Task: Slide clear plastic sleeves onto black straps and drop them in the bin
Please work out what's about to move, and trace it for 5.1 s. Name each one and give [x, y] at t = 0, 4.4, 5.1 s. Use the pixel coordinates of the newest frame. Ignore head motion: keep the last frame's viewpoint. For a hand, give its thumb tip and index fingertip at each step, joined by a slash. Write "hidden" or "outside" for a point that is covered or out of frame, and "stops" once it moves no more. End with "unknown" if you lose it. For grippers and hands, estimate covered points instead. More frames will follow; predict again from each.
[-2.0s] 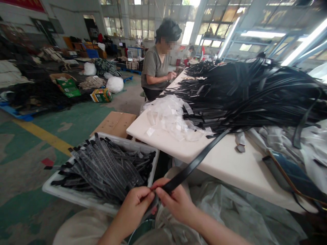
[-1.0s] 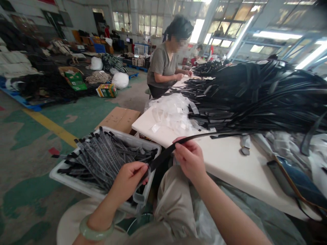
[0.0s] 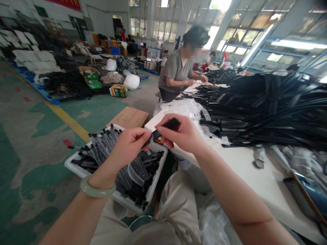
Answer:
black strap: hidden [258, 155] [219, 167]
clear plastic sleeve: hidden [170, 180] [157, 183]
left hand: [153, 134]/[149, 147] [172, 176]/[164, 184] [161, 186]/[159, 189]
right hand: [157, 129]/[159, 130] [243, 156]/[237, 160] [193, 180]/[192, 185]

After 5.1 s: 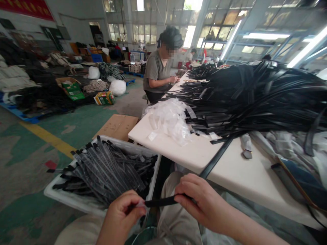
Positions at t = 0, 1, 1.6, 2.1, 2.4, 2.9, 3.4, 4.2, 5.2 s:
black strap: [203, 175] [194, 177] [187, 175] [170, 180] [162, 181] [156, 183] [153, 183] [149, 175] [138, 168]
clear plastic sleeve: [141, 204] [152, 206] [123, 195] [135, 203] [108, 207] [130, 193] [138, 189] [117, 195] [139, 161]
left hand: [145, 207]/[143, 211] [158, 205]/[158, 218] [147, 189]/[150, 198] [139, 183]/[143, 192] [140, 192]/[138, 192] [139, 186]/[141, 188] [148, 185]/[151, 175] [148, 177]/[151, 161] [139, 169]/[142, 156]
right hand: [176, 197]/[176, 202] [160, 208]/[164, 208] [159, 195]/[164, 195] [159, 183]/[166, 187] [169, 176]/[176, 181] [159, 183]/[164, 188] [162, 182]/[168, 189] [148, 177]/[152, 182] [143, 168]/[151, 174]

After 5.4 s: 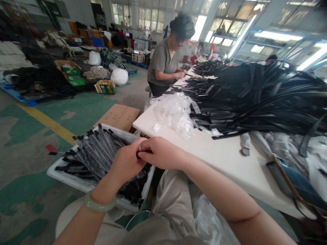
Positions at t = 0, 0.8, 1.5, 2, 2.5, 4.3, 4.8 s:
black strap: [140, 153] [142, 161] [106, 149] [97, 143] hidden hidden hidden
clear plastic sleeve: [140, 148] [136, 162] [105, 149] [95, 141] hidden hidden hidden
left hand: [144, 155]/[149, 143] [141, 158]/[135, 165] [109, 150]/[109, 142] unknown
right hand: [141, 155]/[146, 161] [155, 161]/[161, 167] [102, 145]/[108, 151] [102, 151]/[100, 151] [163, 121]/[158, 115] [143, 167]/[150, 168] [223, 125]/[217, 122]

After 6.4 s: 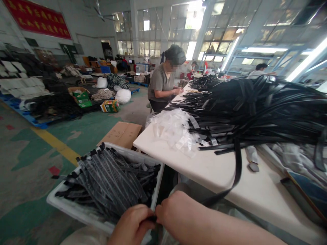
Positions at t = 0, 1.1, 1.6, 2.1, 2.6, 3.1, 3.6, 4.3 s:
black strap: [232, 186] [213, 193] [209, 197] [207, 195] [197, 200] [191, 201] [189, 202] [188, 207]
clear plastic sleeve: [147, 222] [137, 207] [138, 205] [139, 203] [140, 201] [133, 209] [135, 210] [124, 211]
left hand: [149, 224]/[155, 222] [140, 208]/[138, 209] unknown
right hand: [166, 225]/[167, 226] [164, 211]/[169, 215] [160, 218]/[166, 214] [164, 209]/[170, 212] [165, 207]/[172, 216] [177, 204]/[187, 210] [175, 208]/[185, 215] [165, 211]/[170, 219]

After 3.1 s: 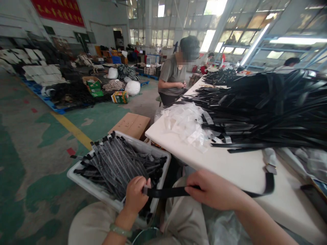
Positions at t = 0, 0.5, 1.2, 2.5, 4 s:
black strap: [202, 191] [200, 191] [198, 195] [172, 199] [154, 202]
clear plastic sleeve: [145, 191] [146, 191] [137, 190] [140, 194] [139, 201]
left hand: [148, 180]/[144, 191] [153, 182]/[152, 193] [160, 185]/[162, 191] [160, 194]/[162, 196] [181, 215]/[183, 181]
right hand: [190, 190]/[200, 197] [188, 194]/[198, 201] [177, 196]/[181, 203] [175, 203]/[185, 212] [168, 206]/[166, 206]

